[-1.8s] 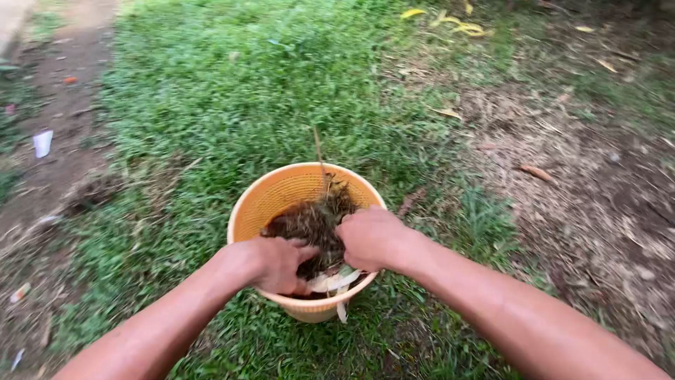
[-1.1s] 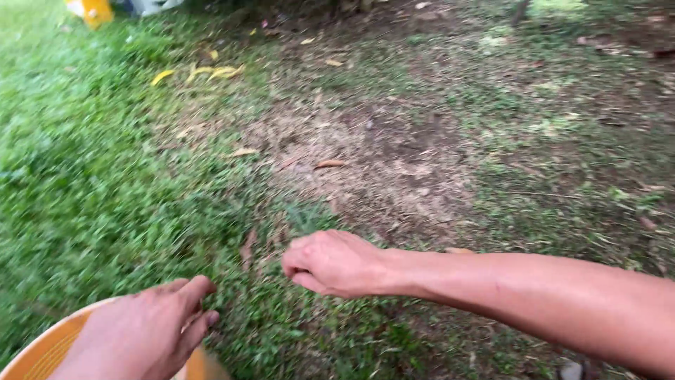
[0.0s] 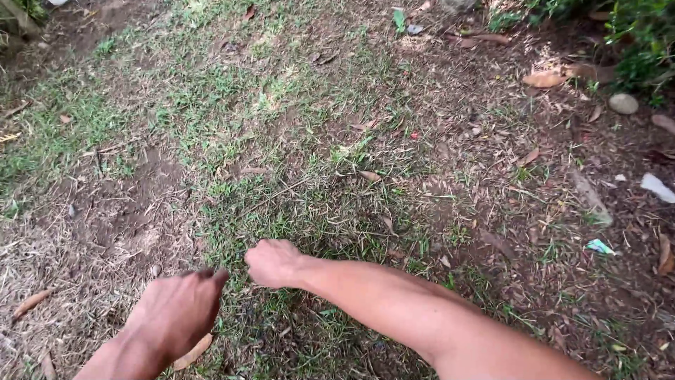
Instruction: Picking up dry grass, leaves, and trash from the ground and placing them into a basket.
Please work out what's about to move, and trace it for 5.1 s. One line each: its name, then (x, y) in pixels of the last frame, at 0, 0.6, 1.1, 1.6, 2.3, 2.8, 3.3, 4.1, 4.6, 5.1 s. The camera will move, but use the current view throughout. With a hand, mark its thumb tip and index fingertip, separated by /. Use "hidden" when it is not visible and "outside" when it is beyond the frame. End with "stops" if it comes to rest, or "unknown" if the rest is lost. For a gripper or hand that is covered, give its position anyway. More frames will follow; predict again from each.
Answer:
small clump of dry grass clippings: hidden hidden hidden (334, 236) (372, 259) (334, 230) (359, 200) (371, 256) (416, 288) (449, 293)
left hand: (206, 290)/(208, 287) (341, 233)/(338, 232) (367, 253)/(373, 243) (303, 247)/(299, 239) (363, 281)/(367, 268) (316, 213)/(315, 206) (341, 216)/(347, 203) (356, 285)/(360, 276) (386, 276)/(378, 254) (465, 305)/(446, 281)
right hand: (275, 266)/(270, 275) (428, 225)/(421, 228) (399, 222)/(395, 214) (385, 241)/(390, 242) (366, 226)/(372, 216) (397, 254)/(393, 251) (411, 217)/(403, 217) (405, 243)/(399, 244) (480, 308)/(476, 303) (476, 330)/(465, 296)

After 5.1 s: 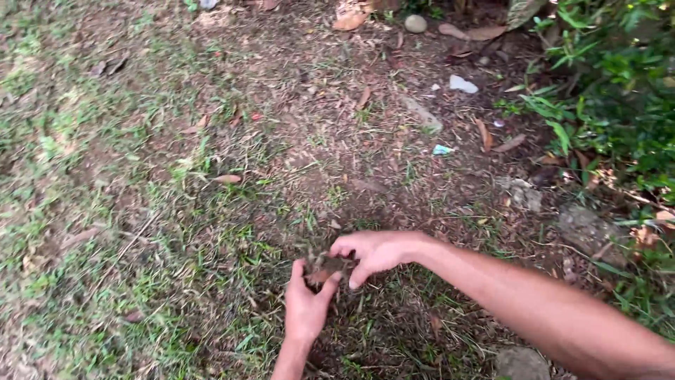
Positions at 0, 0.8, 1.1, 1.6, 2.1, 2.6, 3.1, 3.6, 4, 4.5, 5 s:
small blue-green wrapper: (443, 150) (440, 156) (416, 177) (444, 242) (367, 274) (304, 293) (301, 294) (297, 295) (222, 335) (244, 338) outside
small clump of dry grass clippings: (322, 269) (356, 223) (327, 251) (333, 263) (329, 272) (291, 297) (267, 288) (278, 306) (225, 357) (249, 357) outside
left hand: (337, 273)/(316, 258) (363, 237)/(352, 234) (332, 274)/(321, 266) (348, 281)/(335, 260) (347, 288)/(341, 285) (311, 293)/(301, 288) (281, 305)/(255, 289) (292, 327)/(274, 303) (236, 368)/(207, 360) (257, 379)/(219, 364) outside
right hand: (356, 290)/(339, 263) (448, 167)/(451, 141) (424, 181)/(423, 179) (438, 253)/(451, 244) (366, 285)/(363, 270) (376, 267)/(372, 239) (363, 302)/(359, 285) (332, 310)/(317, 295) outside/(246, 339) (283, 374)/(257, 344) outside

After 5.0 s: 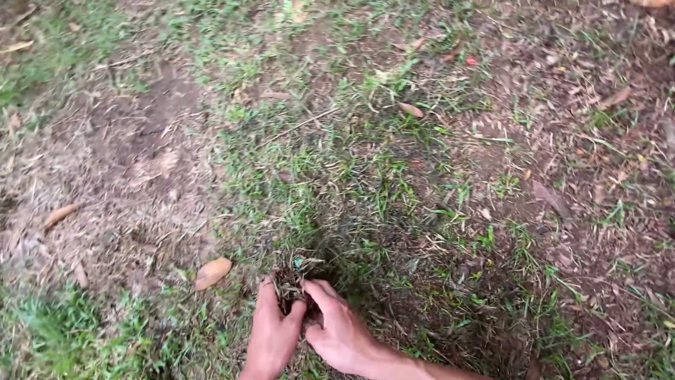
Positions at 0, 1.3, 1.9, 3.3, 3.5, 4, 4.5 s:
small blue-green wrapper: (298, 263) outside outside hidden hidden hidden hidden
small clump of dry grass clippings: (290, 278) outside outside outside outside outside hidden
narrow curled orange-brown leaf: (60, 215) (60, 215) (60, 215) hidden (47, 215) (48, 221) (47, 276)
crumpled dark brown leaf: hidden (7, 376) (7, 376) (7, 376) (7, 376) outside outside
left hand: (299, 302)/(286, 280) outside outside outside outside outside (10, 343)/(8, 337)
right hand: (315, 325)/(307, 283) outside outside (40, 251)/(38, 251) (64, 213)/(55, 213) (64, 213)/(70, 212) (66, 261)/(65, 259)

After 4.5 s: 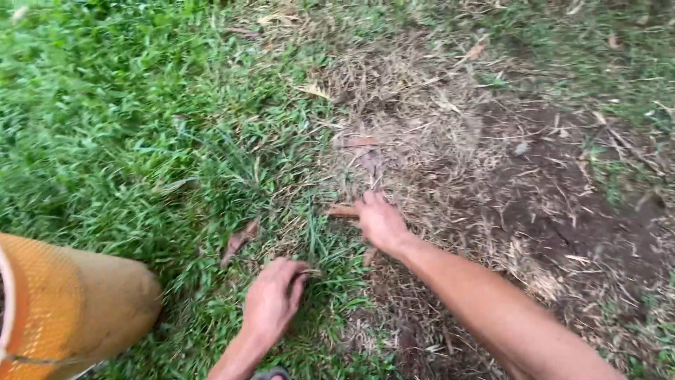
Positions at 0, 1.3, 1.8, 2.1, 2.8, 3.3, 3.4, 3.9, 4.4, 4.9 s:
crumpled dark brown leaf: (239, 241) (287, 261) hidden hidden hidden hidden hidden hidden hidden hidden
bunch of dry straw and brown leaves: hidden (400, 270) (393, 298) (414, 340) (375, 295) (390, 318) (384, 303) (408, 356) (406, 314) (405, 285)
left hand: (301, 278)/(303, 268) (273, 262)/(272, 254) (374, 297)/(379, 288) (391, 361)/(405, 316) (328, 272)/(342, 249) (342, 313)/(371, 290) (341, 308)/(363, 280) outside/(391, 327) (360, 364)/(364, 326) (393, 316)/(382, 292)
right hand: (367, 222)/(364, 214) (432, 270)/(435, 276) (417, 313)/(406, 300) (422, 344)/(421, 320) (447, 335)/(438, 325) (435, 348)/(421, 326) (425, 333)/(422, 312) (396, 339)/(403, 310) (408, 343)/(426, 288) (407, 327)/(426, 281)

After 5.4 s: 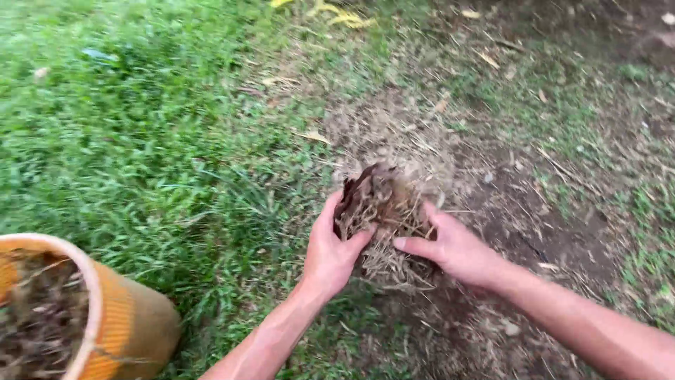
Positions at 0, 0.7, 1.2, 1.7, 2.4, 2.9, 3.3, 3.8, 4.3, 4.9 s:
bunch of dry straw and brown leaves: (385, 222) outside (24, 327) (18, 310) hidden hidden hidden hidden hidden hidden
left hand: (374, 227)/(357, 188) outside outside/(37, 358) (71, 357)/(79, 359) (148, 156)/(139, 160) (251, 148)/(243, 157) (266, 182)/(260, 185) (282, 175)/(284, 170) (309, 161)/(319, 141) (328, 151)/(342, 134)
right hand: (397, 242)/(398, 203) outside (82, 324)/(91, 313) (32, 312)/(32, 307) (242, 126)/(243, 129) (327, 127)/(327, 132) (331, 127)/(331, 130) (345, 136)/(339, 131) (363, 148)/(357, 126) (370, 164)/(374, 158)

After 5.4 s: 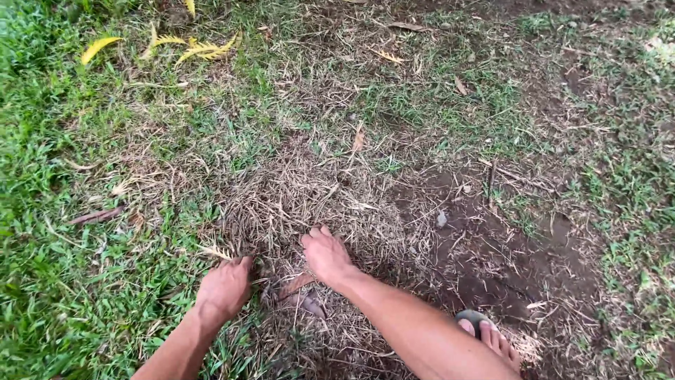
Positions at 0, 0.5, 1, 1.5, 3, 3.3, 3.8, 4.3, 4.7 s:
large tangle of dry grass: (276, 206) (276, 206) (276, 206) (276, 206) (212, 300) (198, 336) (189, 362) (188, 339) (196, 339)
flat reddish-brown leaf: (296, 285) (296, 285) (296, 285) (296, 285) (296, 285) (296, 285) (296, 285) (252, 247) (239, 310)
left hand: (242, 267)/(243, 271) (227, 290)/(218, 307) (202, 308)/(205, 309) (135, 352)/(131, 342) (194, 316)/(191, 315) (149, 366)/(140, 334) outside/(153, 354) outside (147, 367)/(157, 347)
right hand: (315, 249)/(312, 250) (255, 298)/(254, 301) (245, 294)/(248, 298) (269, 248)/(270, 241) (202, 373)/(207, 358) (235, 303)/(229, 280) (223, 348)/(224, 315) (257, 262)/(252, 256) (238, 329)/(242, 318)

